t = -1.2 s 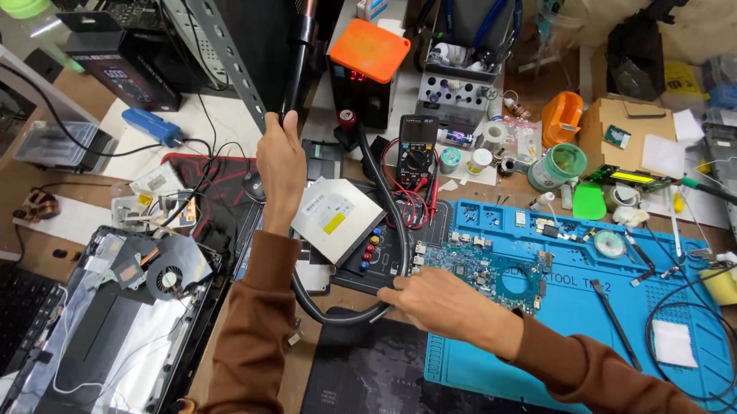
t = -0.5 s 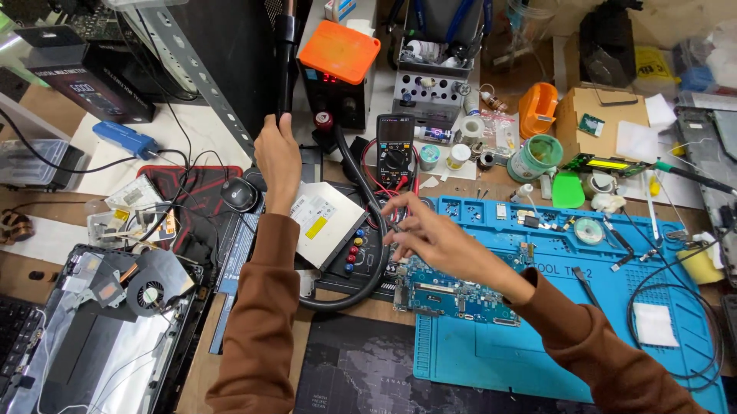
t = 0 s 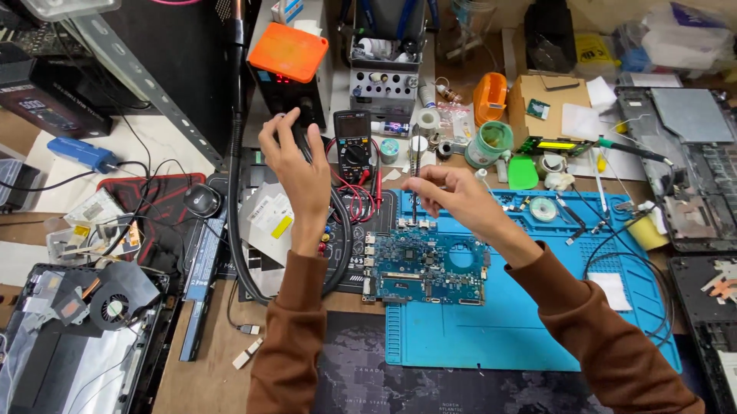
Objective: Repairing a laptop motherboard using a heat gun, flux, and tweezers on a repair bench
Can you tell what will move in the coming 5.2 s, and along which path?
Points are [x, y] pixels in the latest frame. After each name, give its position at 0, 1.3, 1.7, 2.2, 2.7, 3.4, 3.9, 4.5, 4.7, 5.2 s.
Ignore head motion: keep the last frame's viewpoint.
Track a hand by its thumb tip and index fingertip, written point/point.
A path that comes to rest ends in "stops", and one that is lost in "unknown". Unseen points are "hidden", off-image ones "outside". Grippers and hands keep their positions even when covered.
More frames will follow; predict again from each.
metal tweezers: [416, 173] [416, 87] [410, 94] hidden hidden hidden hidden hidden hidden hidden
crumpled white cotton wad: [558, 181] [558, 181] [558, 181] [558, 181] [558, 181] [528, 201] [502, 218] [482, 269] [470, 279] [465, 278]
left hand: [312, 128]/[298, 112] [346, 104]/[346, 92] [349, 104]/[352, 94] [365, 105]/[367, 96] [474, 158]/[476, 153] [518, 233]/[517, 224] [519, 226]/[519, 212] [435, 256]/[443, 245] [440, 277]/[437, 261] [441, 279]/[434, 267]
right hand: [410, 182]/[414, 195] [402, 80]/[404, 73] [405, 91]/[406, 86] [401, 99]/[402, 78] [487, 160]/[487, 155] [570, 184]/[567, 181] [534, 219]/[526, 211] [503, 275]/[490, 274] [485, 283]/[482, 287] [486, 277]/[479, 285]

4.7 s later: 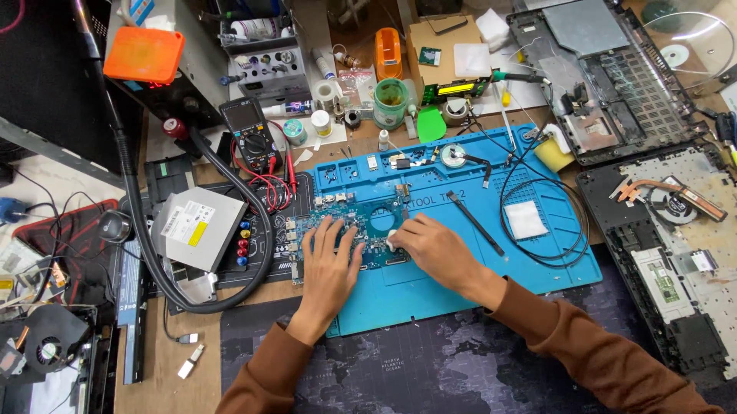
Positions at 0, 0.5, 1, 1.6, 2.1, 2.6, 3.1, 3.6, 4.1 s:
crumpled white cotton wad: [393, 239] [392, 238] [390, 229] [391, 238] [392, 241] [384, 236] [359, 219] [354, 204] [364, 204]
left hand: [359, 244]/[354, 229] [362, 245]/[353, 236] [360, 245]/[354, 235] [355, 244]/[353, 234] [355, 244]/[353, 233] [352, 245]/[353, 233] [347, 249]/[352, 234] [346, 249]/[351, 234] [332, 248]/[339, 228]
right hand: [398, 240]/[398, 244] [402, 234]/[399, 242] [399, 225]/[393, 234] [401, 237]/[400, 245] [398, 237]/[400, 241] [387, 235]/[390, 240] [363, 218]/[365, 225] [358, 204]/[361, 208] [367, 206]/[363, 208]

